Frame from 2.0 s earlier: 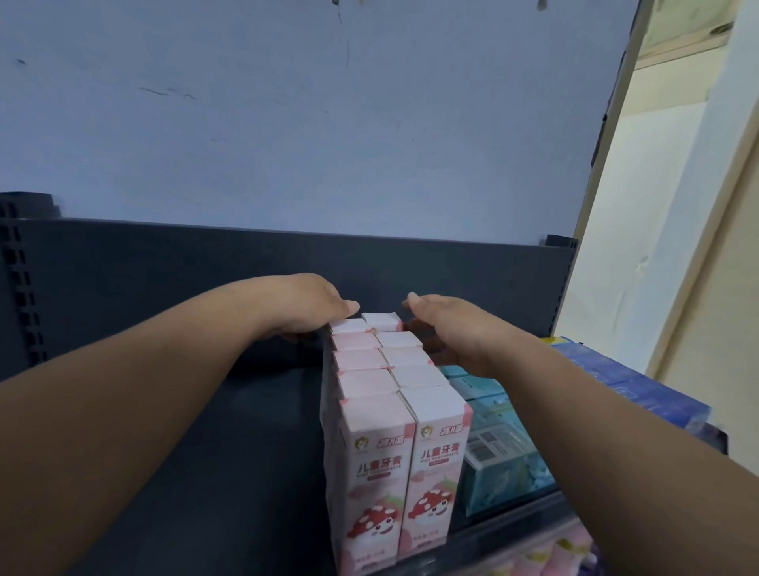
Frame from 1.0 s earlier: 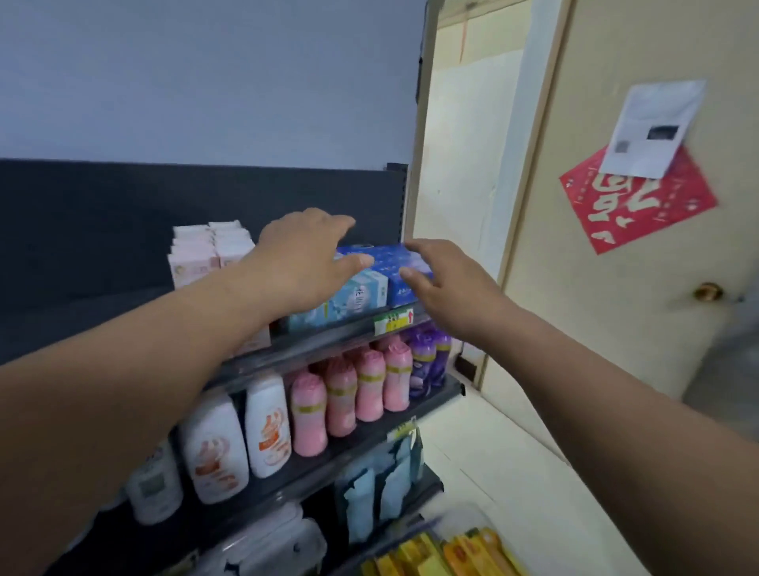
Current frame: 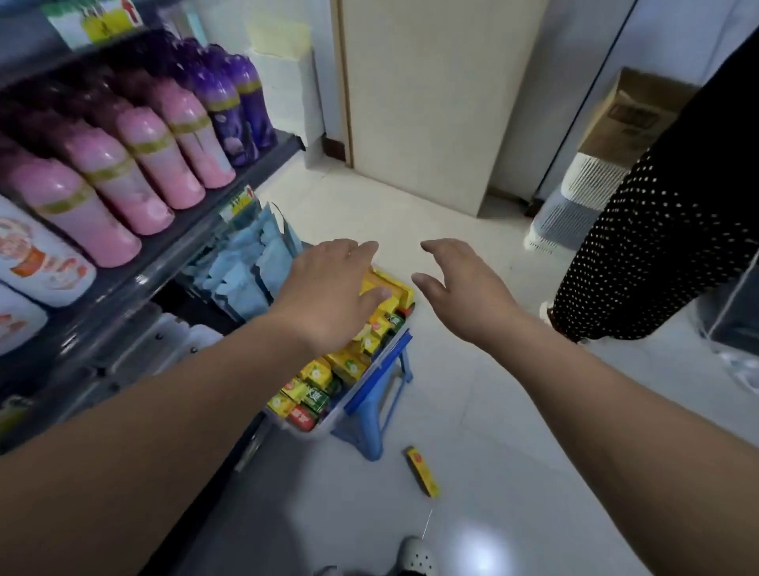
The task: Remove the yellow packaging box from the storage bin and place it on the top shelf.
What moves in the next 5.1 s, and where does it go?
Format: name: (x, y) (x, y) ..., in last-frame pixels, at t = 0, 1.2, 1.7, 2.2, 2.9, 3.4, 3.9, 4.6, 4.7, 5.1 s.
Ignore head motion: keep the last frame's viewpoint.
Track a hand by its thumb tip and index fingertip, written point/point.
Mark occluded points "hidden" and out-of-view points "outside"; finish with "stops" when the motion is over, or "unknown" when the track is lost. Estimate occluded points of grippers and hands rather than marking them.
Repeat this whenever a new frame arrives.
yellow strawberry toothpaste box with curved orange flap: (421, 472) (422, 464) (455, 461) (482, 378) (389, 294) (363, 269) (341, 234) (123, 70) (10, 12) hidden
yellow strawberry toothpaste box with curved orange flap: hidden hidden (328, 315) (328, 315) (339, 322) (339, 321) (311, 289) (139, 198) (55, 184) outside
left hand: (391, 277)/(375, 231) (408, 455)/(405, 429) (442, 442)/(437, 409) (449, 363)/(436, 323) (297, 310)/(321, 287) (300, 306)/(319, 301) (267, 266)/(274, 264) (11, 121)/(34, 129) outside unknown
right hand: (415, 268)/(424, 237) (416, 491)/(422, 477) (468, 450)/(466, 440) (485, 353)/(485, 349) (413, 282)/(398, 274) (372, 255)/(376, 265) (347, 216)/(356, 226) (105, 7)/(163, 48) outside unknown

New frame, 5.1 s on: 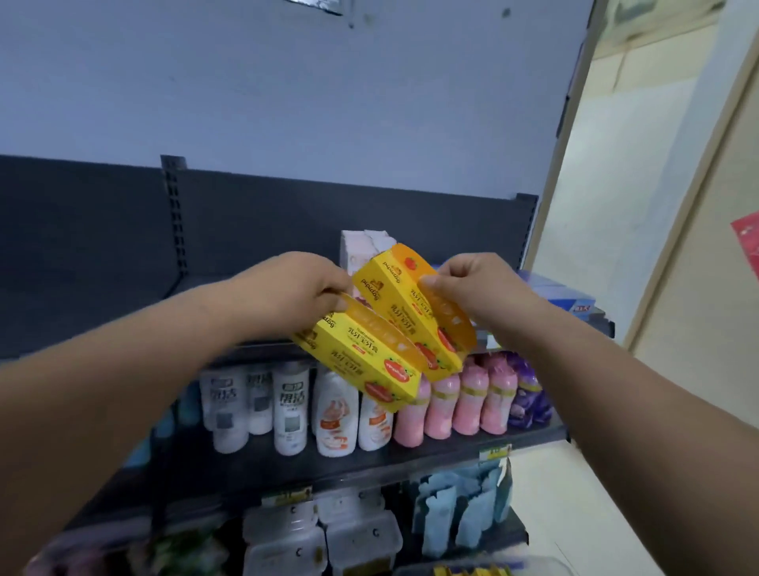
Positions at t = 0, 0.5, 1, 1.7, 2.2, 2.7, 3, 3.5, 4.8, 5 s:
yellow strawberry toothpaste box with curved orange flap: (413, 311) (281, 237) (261, 240) (275, 298) (288, 296) stops
yellow strawberry toothpaste box with curved orange flap: (359, 353) (240, 291) (292, 319) stops
left hand: (347, 299)/(344, 314) (218, 255)/(217, 268) (263, 296)/(260, 306) (224, 275)/(226, 254) (275, 256)/(274, 219) (440, 357)/(441, 307) (526, 431)/(527, 379) (538, 515)/(531, 473) outside (462, 551)/(468, 560)
right hand: (419, 276)/(432, 294) (283, 206)/(286, 214) (263, 209)/(261, 214) (290, 277)/(273, 274) (291, 272)/(294, 258) (486, 375)/(489, 332) (585, 456)/(591, 401) (609, 562)/(618, 522) outside outside

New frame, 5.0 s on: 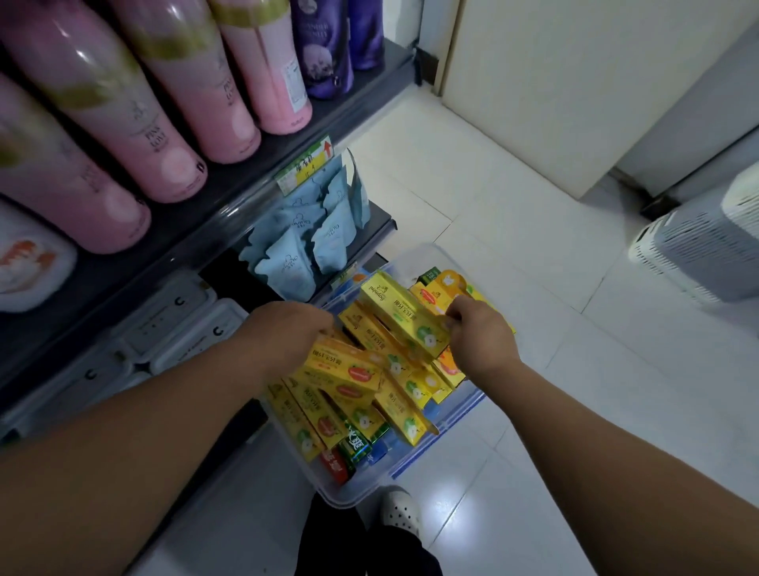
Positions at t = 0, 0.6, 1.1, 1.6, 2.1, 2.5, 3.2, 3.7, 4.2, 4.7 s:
yellow strawberry toothpaste box with round tab: (338, 362) (327, 325) hidden hidden hidden hidden hidden hidden hidden hidden
lime-yellow apple toothpaste box: (406, 315) (433, 256) hidden hidden hidden hidden hidden hidden hidden hidden
left hand: (308, 331)/(318, 339) (270, 248)/(275, 272) unknown
right hand: (457, 318)/(448, 319) (522, 205)/(508, 209) unknown

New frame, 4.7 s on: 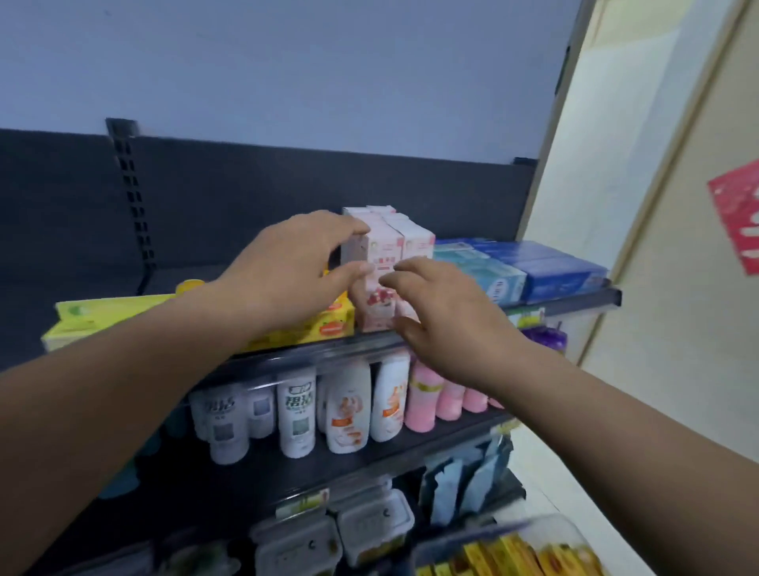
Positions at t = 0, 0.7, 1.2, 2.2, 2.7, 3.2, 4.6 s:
yellow apple toothpaste box with orange flap: hidden outside outside outside outside (545, 540) (160, 322)
yellow apple toothpaste box with orange flap: hidden (551, 575) (551, 575) (525, 573) (542, 568) (546, 509) (258, 251)
left hand: (369, 262)/(369, 227) (585, 452)/(570, 397) (577, 528)/(572, 487) outside (513, 547)/(518, 560) (508, 493)/(517, 505) (72, 234)/(86, 246)
right hand: (392, 318)/(383, 280) (655, 486)/(653, 433) (629, 565)/(631, 536) outside outside (594, 503)/(579, 501) (321, 217)/(318, 229)

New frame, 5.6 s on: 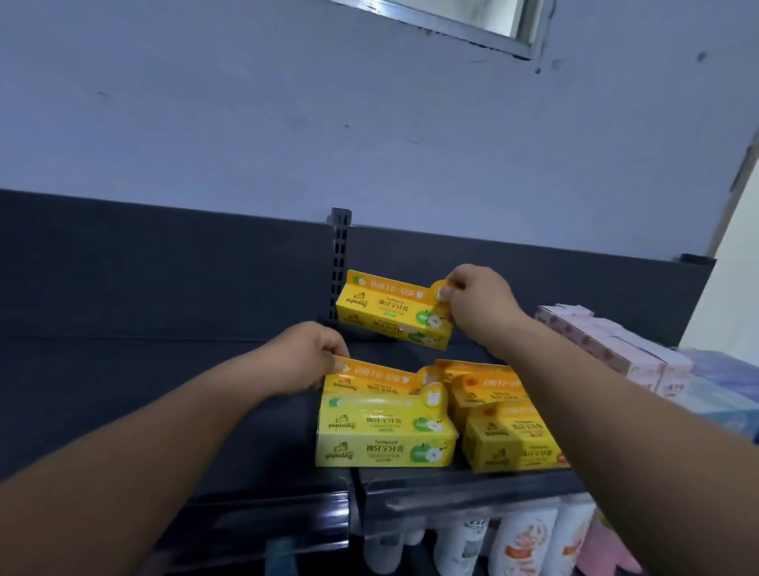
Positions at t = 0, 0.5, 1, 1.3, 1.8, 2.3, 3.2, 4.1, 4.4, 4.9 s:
yellow apple toothpaste box with orange flap: (395, 309) (376, 347) (376, 364) stops
left hand: (344, 362)/(350, 370) (331, 396)/(340, 383) (353, 328)/(347, 331) (457, 324)/(437, 265) (702, 400)/(684, 312) outside outside outside outside outside
right hand: (446, 281)/(440, 285) (416, 315)/(410, 317) (431, 322)/(410, 311) (476, 327)/(471, 300) (753, 401)/(739, 348) outside outside outside outside outside

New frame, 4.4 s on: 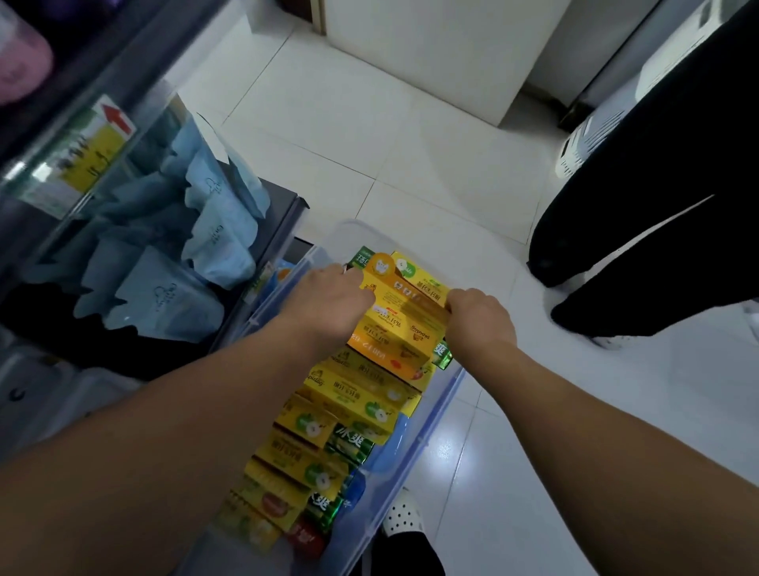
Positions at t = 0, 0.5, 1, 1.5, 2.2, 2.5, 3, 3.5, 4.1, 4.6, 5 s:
yellow strawberry toothpaste box with curved orange flap: (389, 336) (377, 329) (389, 343) (356, 330) hidden hidden hidden hidden hidden hidden hidden
yellow toothpaste box with round tab: (407, 289) (408, 292) (415, 290) (411, 262) (246, 146) hidden hidden hidden hidden hidden hidden
left hand: (349, 302)/(362, 293) (344, 323)/(329, 315) (340, 328)/(379, 290) (329, 340)/(316, 317) unknown
right hand: (466, 319)/(452, 310) (445, 308)/(451, 316) (453, 288)/(455, 302) (458, 259)/(462, 274) unknown

